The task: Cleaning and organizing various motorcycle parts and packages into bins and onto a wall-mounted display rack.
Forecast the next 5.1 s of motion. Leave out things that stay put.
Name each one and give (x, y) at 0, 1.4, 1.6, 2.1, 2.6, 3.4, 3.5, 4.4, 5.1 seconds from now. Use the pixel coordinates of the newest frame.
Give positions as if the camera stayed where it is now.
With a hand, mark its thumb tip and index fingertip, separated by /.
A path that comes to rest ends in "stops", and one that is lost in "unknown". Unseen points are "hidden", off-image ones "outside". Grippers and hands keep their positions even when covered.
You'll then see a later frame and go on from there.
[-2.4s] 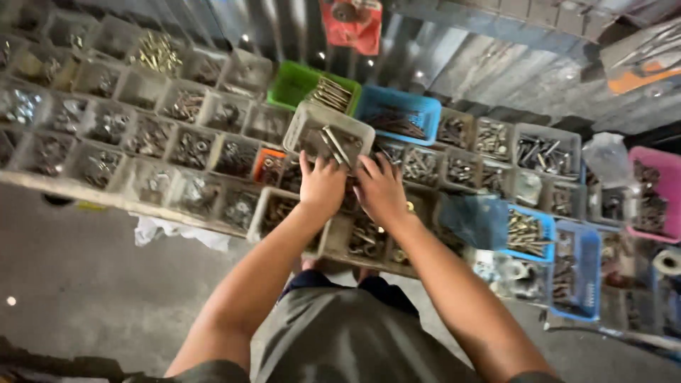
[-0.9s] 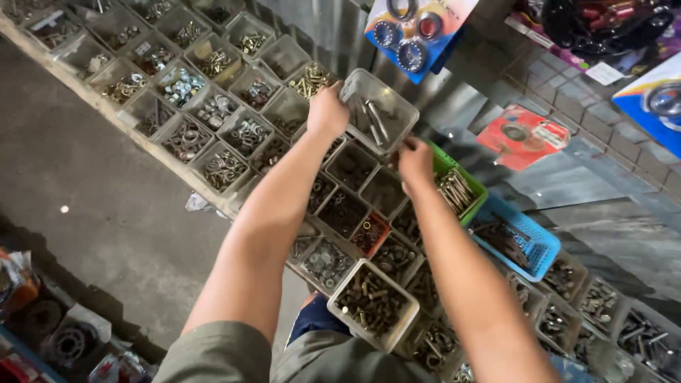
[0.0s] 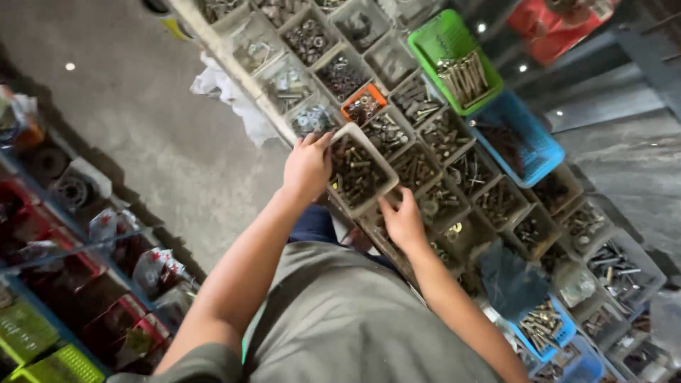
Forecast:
white tub full of dark bolts: (356, 169) (323, 2) (326, 14) (327, 171) (328, 158) hidden hidden hidden hidden
left hand: (331, 153)/(332, 138) (288, 14)/(293, 16) (288, 29)/(295, 26) (296, 168)/(300, 163) (297, 150)/(305, 142) outside unknown
right hand: (377, 201)/(392, 190) (368, 78)/(375, 72) (366, 96)/(376, 87) (364, 222)/(369, 214) (355, 202)/(364, 196) outside unknown

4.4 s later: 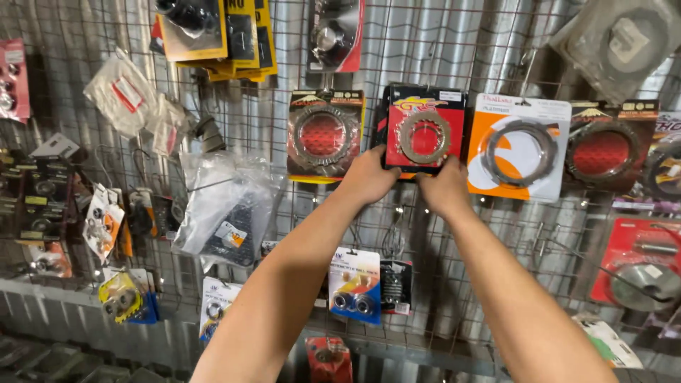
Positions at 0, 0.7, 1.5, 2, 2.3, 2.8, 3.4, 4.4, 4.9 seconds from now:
stack of red and black clutch plate packages: (424, 130) (425, 131) (428, 123) (427, 116) (441, 108) (441, 94) (441, 98) (428, 82) (463, 54)
left hand: (401, 173)/(390, 155) (405, 149)/(379, 147) (413, 129)/(374, 116) (413, 108)/(393, 114) (387, 99)/(399, 109) (421, 113)/(431, 114) (392, 181)/(401, 178) (410, 92)/(416, 90) (404, 88)/(407, 85)
right hand: (417, 176)/(444, 162) (440, 141)/(453, 157) (450, 132)/(455, 148) (454, 112)/(450, 124) (473, 103)/(466, 120) (476, 80)/(468, 106) (476, 80)/(482, 95) (472, 66)/(464, 84) (500, 38)/(481, 52)

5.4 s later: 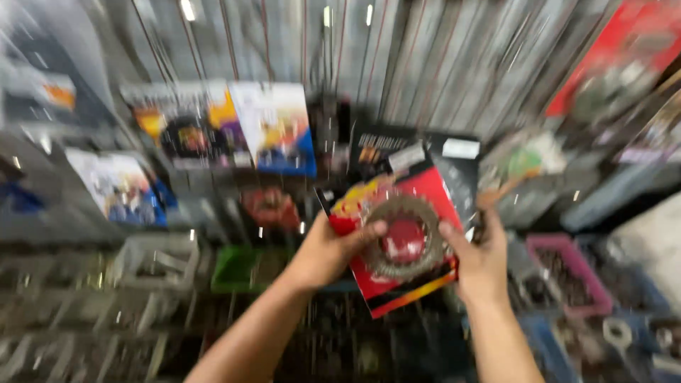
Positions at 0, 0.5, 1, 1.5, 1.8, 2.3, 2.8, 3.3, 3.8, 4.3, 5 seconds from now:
stack of red and black clutch plate packages: (402, 229) (439, 371) (430, 331) (357, 319) stops
Yamococo clutch plate package with beige back: hidden hidden (409, 302) (376, 353) (374, 367) (383, 358) (380, 309) (385, 306) (347, 296) (328, 309) (352, 337)
blue cleaning cloth: hidden hidden (457, 356) (457, 356) (438, 352) (427, 319) (381, 302) (392, 296) (355, 312) (331, 339) (439, 339)
left hand: (407, 224)/(385, 181) (404, 366)/(394, 374) (402, 336)/(386, 317) (343, 344)/(331, 336) (352, 354)/(332, 341) (365, 346)/(359, 338) (351, 310)/(364, 307) (339, 306)/(370, 295) (296, 312)/(327, 298) (285, 306)/(317, 284) (324, 322)/(326, 334)
right hand: (440, 225)/(465, 198) outside (422, 339)/(423, 326) (374, 382)/(373, 362) (427, 378)/(432, 347) (431, 335)/(429, 331) (369, 335)/(367, 307) (370, 318)/(366, 316) (339, 362)/(331, 332) outside/(335, 328) (458, 353)/(457, 343)

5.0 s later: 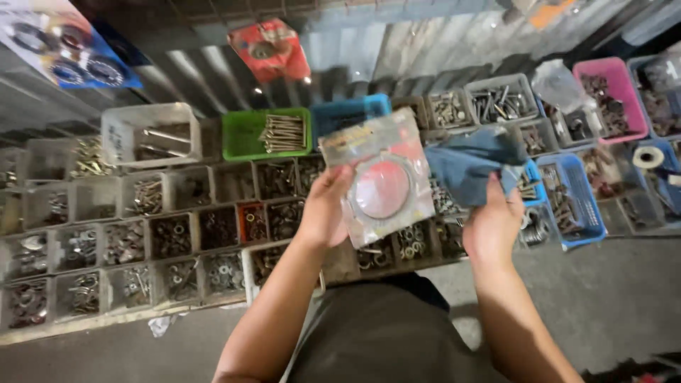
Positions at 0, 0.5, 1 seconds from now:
Yamococo clutch plate package with beige back: (378, 179) (377, 171) (406, 154)
blue cleaning cloth: (475, 165) (395, 186) (435, 191)
left hand: (342, 168)/(347, 180) (336, 163)/(371, 165) (350, 149)/(379, 132)
right hand: (493, 176)/(492, 166) (367, 226)/(359, 185) (428, 226)/(413, 202)

